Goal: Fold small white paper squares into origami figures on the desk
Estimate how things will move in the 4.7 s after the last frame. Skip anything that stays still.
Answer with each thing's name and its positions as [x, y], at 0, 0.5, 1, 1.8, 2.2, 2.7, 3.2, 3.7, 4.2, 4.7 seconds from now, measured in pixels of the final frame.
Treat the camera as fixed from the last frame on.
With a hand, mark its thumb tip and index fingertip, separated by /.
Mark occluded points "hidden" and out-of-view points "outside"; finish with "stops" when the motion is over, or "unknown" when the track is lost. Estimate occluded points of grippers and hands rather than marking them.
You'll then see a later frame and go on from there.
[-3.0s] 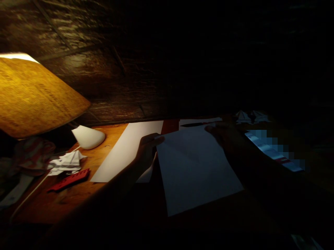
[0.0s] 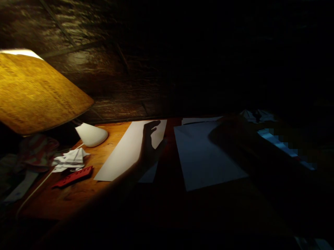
creased white paper square: [208, 154] [200, 149] [198, 152] [200, 156] [198, 155] stops
left hand: [165, 136]/[161, 123] [190, 179]/[201, 162] [192, 170]/[196, 165] [187, 162]/[195, 159] [182, 157]/[190, 156] [193, 182]/[202, 178] [192, 181]/[199, 179] [191, 184]/[200, 179] stops
right hand: [218, 127]/[215, 123] [212, 131]/[205, 128] [207, 147]/[206, 150] [206, 158]/[192, 144] [211, 167]/[193, 141] [211, 171]/[192, 141] [212, 173]/[192, 145] [214, 174]/[191, 146] stops

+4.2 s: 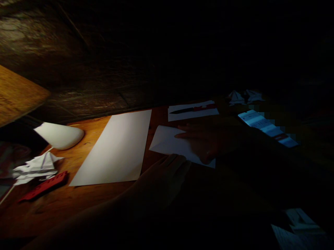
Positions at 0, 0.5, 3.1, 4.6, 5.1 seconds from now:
left hand: [180, 174]/[188, 169] [180, 177]/[189, 172] [187, 177]/[187, 152] [185, 173]/[186, 146] [179, 165]/[183, 161]

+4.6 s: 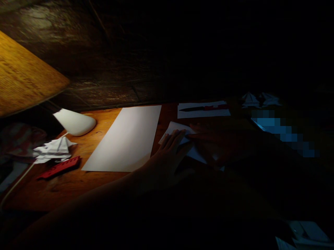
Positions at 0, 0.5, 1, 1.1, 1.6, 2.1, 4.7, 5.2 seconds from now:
left hand: [190, 170]/[194, 144] [186, 162]/[190, 158] [189, 174]/[195, 164] [189, 175]/[195, 165] [194, 185]/[201, 165] [193, 184]/[201, 164] stops

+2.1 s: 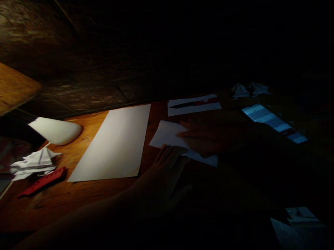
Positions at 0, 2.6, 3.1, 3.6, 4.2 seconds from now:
left hand: [187, 184]/[193, 162] [188, 184]/[191, 165] [188, 184]/[192, 163] [188, 186]/[192, 164] [188, 180]/[190, 151]

